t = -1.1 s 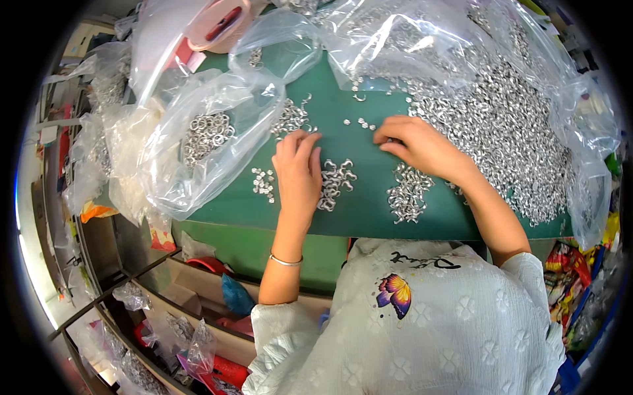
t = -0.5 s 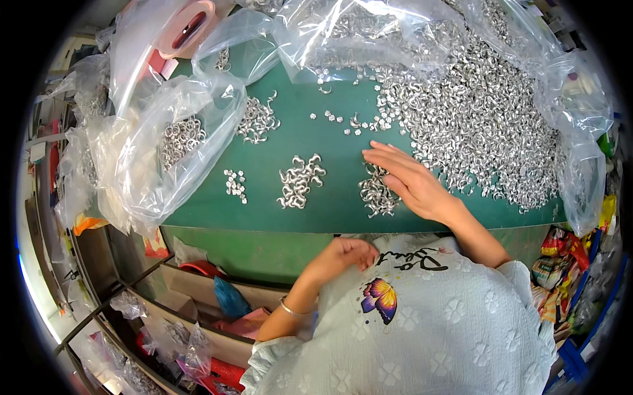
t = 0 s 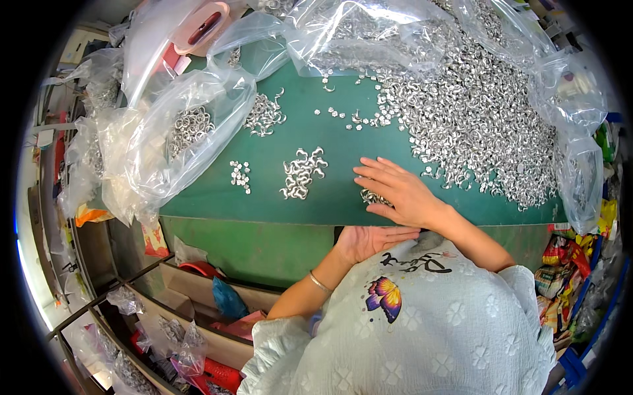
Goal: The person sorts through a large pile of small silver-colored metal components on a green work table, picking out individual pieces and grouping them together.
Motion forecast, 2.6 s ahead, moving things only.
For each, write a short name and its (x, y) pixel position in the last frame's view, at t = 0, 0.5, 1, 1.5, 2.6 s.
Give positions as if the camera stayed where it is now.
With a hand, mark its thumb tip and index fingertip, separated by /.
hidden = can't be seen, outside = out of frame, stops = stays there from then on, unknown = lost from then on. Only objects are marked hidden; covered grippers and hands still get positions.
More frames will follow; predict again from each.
small bunch of silver metal components: (374, 197) (370, 229) (367, 247) (396, 219) hidden
left hand: (361, 195)/(408, 208) (368, 209)/(388, 211) (370, 224)/(381, 228) (396, 197)/(405, 193) (436, 58)/(436, 42)
right hand: (369, 208)/(358, 180) (380, 260)/(368, 252) (446, 193)/(433, 192) (477, 186)/(470, 182) (501, 188)/(501, 182)

